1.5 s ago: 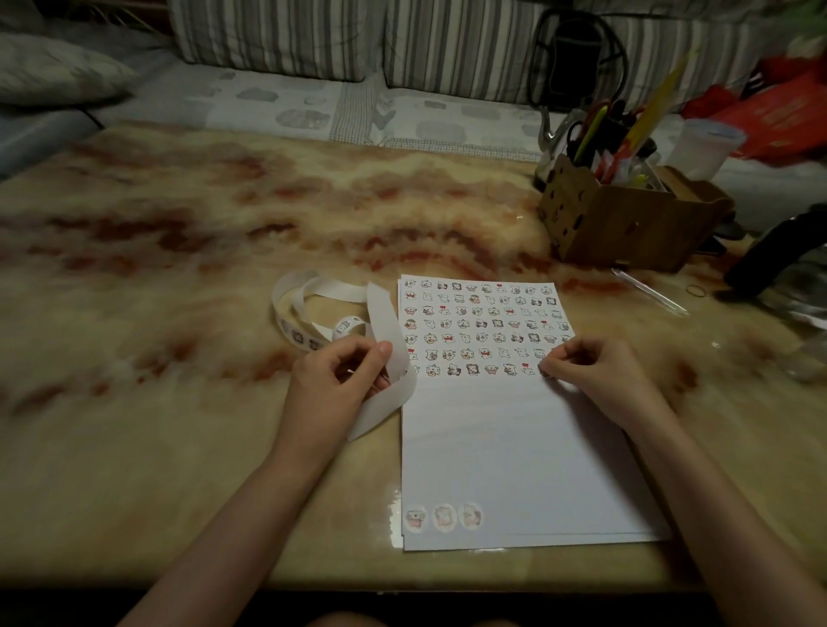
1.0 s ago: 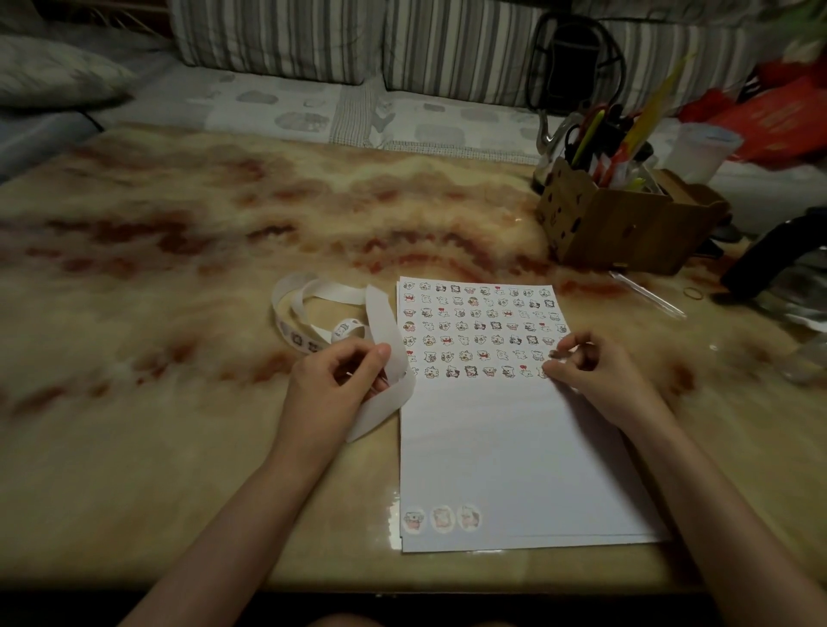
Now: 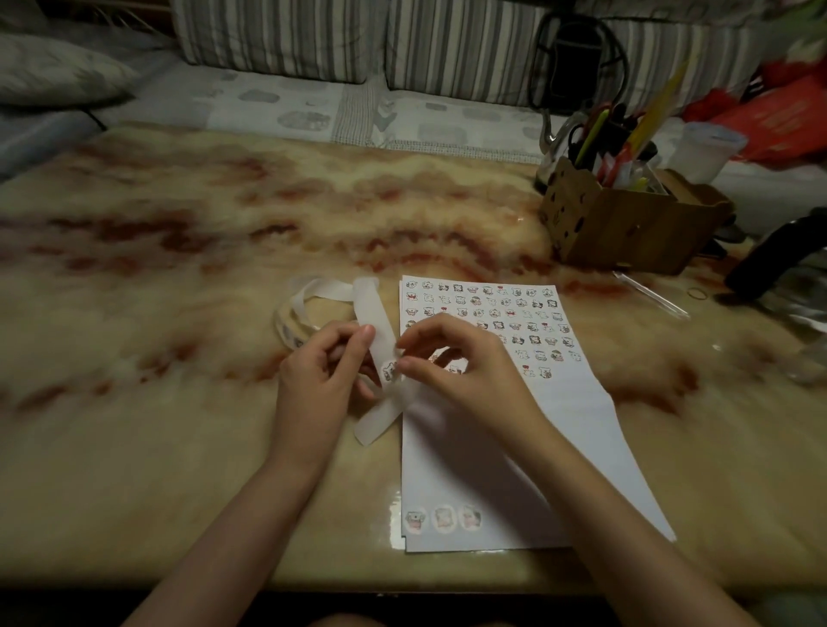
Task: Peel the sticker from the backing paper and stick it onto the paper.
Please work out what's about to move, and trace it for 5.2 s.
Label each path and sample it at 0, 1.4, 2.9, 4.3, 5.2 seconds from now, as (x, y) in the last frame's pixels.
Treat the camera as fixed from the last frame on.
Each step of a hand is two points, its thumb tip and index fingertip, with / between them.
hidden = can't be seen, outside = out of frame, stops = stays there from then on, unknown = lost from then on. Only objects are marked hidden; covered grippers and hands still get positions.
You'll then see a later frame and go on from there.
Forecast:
white sticker backing strip: (372, 331) (379, 333) (389, 334) stops
small round cartoon sticker: (389, 371) (399, 367) (567, 372) (564, 372) hidden
left hand: (370, 328)/(377, 342) (387, 344)/(396, 361) (393, 348)/(397, 367) (392, 349)/(398, 365) (386, 344)/(392, 349)
right hand: (396, 365)/(397, 350) (409, 362)/(408, 362) (565, 364)/(564, 368) (563, 364)/(568, 356) (468, 350)/(468, 348)

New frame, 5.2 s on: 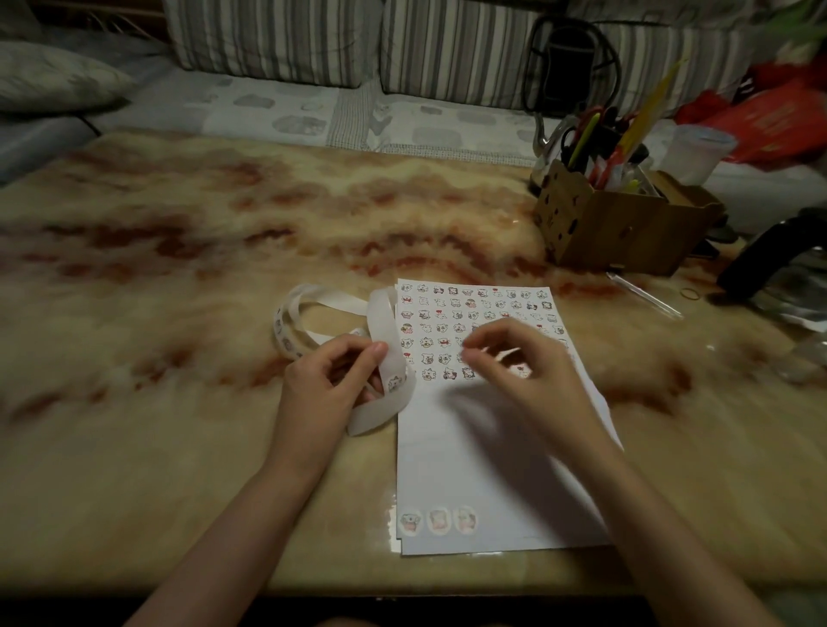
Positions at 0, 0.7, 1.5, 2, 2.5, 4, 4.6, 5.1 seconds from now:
white sticker backing strip: (380, 334) (386, 334) (388, 336) (395, 344) (401, 345) (401, 348) (395, 342) (363, 330)
small round cartoon sticker: (394, 384) (398, 369) (410, 381) (571, 361) (577, 372) stops
left hand: (381, 348)/(387, 352) (395, 355)/(400, 367) (388, 354)/(393, 374) (401, 367)/(403, 381) (405, 373)/(410, 387) (406, 375)/(410, 385) (395, 364)/(400, 376) (355, 331)/(365, 335)
right hand: (462, 353)/(462, 351) (404, 366)/(403, 357) (417, 374)/(417, 378) (572, 357)/(573, 361) (578, 364)/(580, 372) (575, 370)/(583, 364) (565, 341)/(567, 343) (373, 368)/(383, 347)

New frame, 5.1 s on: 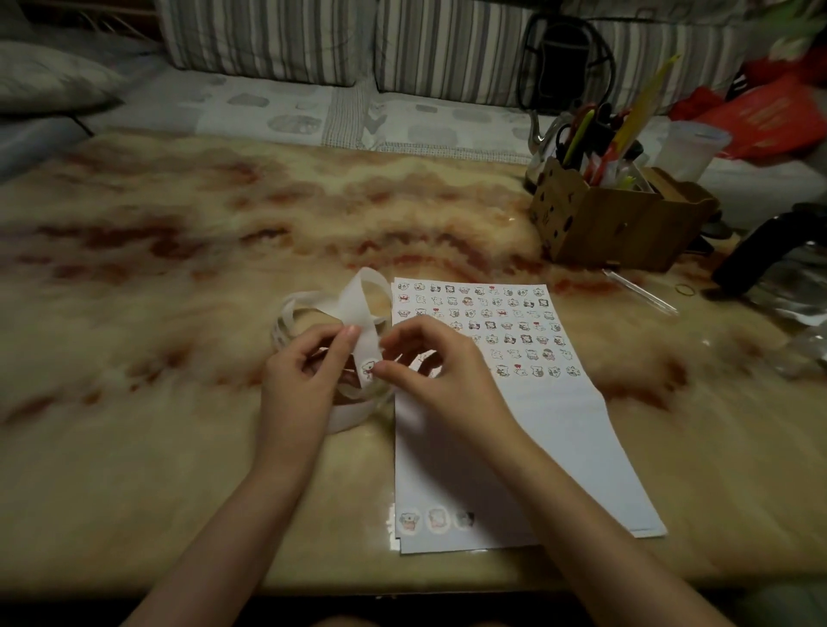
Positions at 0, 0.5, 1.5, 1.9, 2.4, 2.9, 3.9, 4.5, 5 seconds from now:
small round cartoon sticker: (370, 367) (378, 352) (417, 355) (409, 387) stops
left hand: (352, 330)/(361, 333) (373, 342)/(380, 350) (368, 348)/(375, 365) (369, 349)/(374, 369) (369, 348)/(374, 370) (369, 350)/(374, 369) (368, 350)/(375, 370) (346, 329)/(356, 332) (362, 338)/(372, 347)
right hand: (370, 367)/(380, 346) (381, 349)/(382, 342) (420, 355)/(423, 353) (413, 381)/(414, 384) (410, 384)/(412, 392) (412, 383)/(412, 388) (404, 381)/(427, 367) (374, 359)/(377, 350) (381, 347)/(376, 339)

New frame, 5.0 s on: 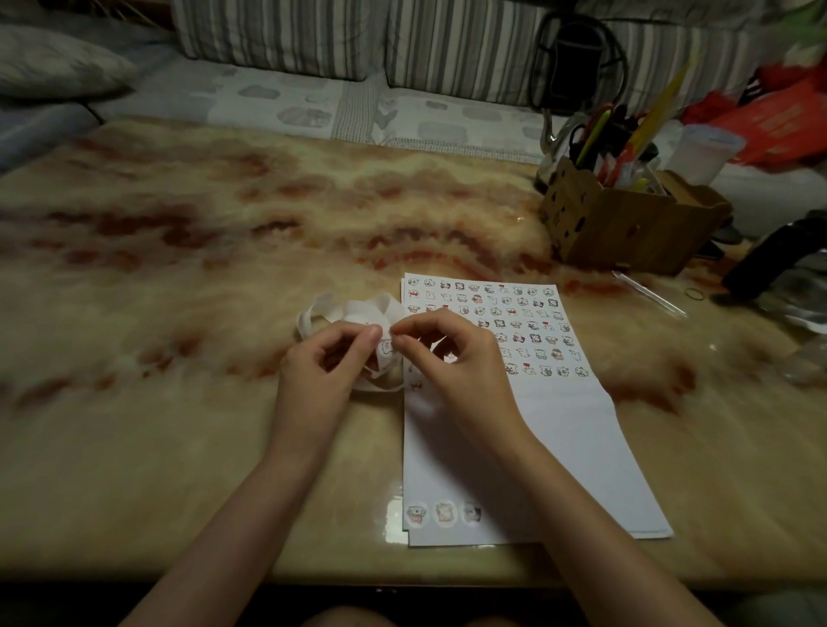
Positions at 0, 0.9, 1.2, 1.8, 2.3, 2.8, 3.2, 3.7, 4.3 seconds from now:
small round cartoon sticker: (385, 345) (430, 341) (444, 379) (439, 383) stops
right hand: (393, 341)/(389, 333) (434, 339)/(438, 340) (447, 376)/(448, 377) (441, 379)/(443, 382) (438, 379)/(440, 386) (442, 373)/(452, 367) (448, 358)/(446, 360) (394, 359)/(393, 352) (401, 354)/(402, 352)

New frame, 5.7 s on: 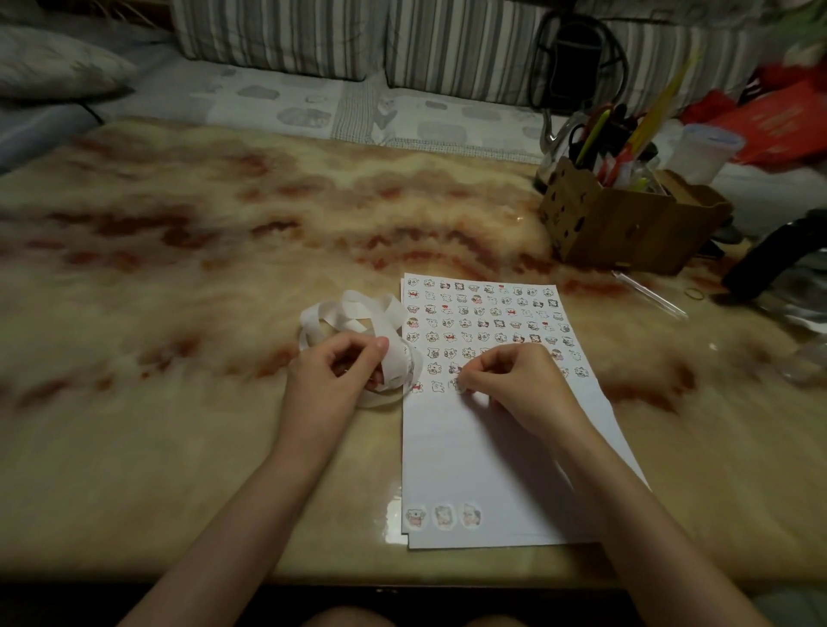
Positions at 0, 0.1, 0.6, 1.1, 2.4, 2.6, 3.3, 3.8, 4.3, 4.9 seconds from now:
small round cartoon sticker: hidden hidden hidden hidden (404, 361) (405, 363) (472, 359) (480, 383) stops
right hand: (461, 381)/(461, 387) (460, 382)/(460, 387) (456, 377)/(461, 382) (457, 372)/(469, 367) (409, 356)/(408, 349) (410, 359)/(407, 354) (472, 356)/(475, 357) (479, 376)/(478, 381) (478, 379)/(478, 383) (474, 373)/(488, 366)

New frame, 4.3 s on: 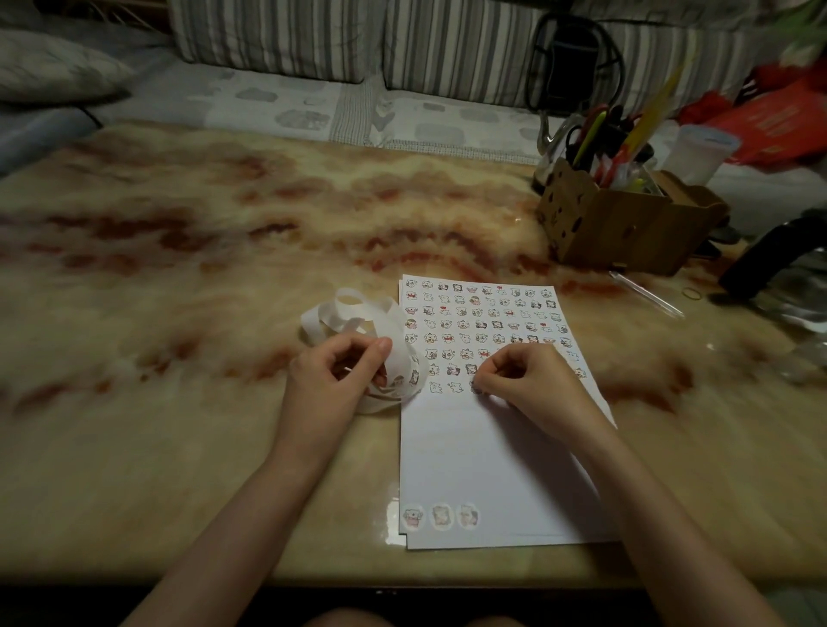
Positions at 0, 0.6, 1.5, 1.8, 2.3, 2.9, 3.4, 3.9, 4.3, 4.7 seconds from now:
small round cartoon sticker: hidden hidden (392, 375) (394, 367) (404, 360) (424, 349) (499, 380) (496, 385) stops
left hand: (384, 342)/(388, 358) (384, 342)/(388, 361) (378, 334)/(383, 338) (371, 325)/(383, 339) (395, 345)/(403, 352) (388, 344)/(395, 356) stops
right hand: (477, 380)/(476, 384) (472, 374)/(487, 367) (398, 369)/(399, 361) (396, 362)/(401, 352) (406, 357)/(408, 351) (433, 355)/(432, 357) (503, 373)/(504, 376) (494, 378)/(497, 384) (494, 379)/(498, 385) (488, 381)/(502, 382)

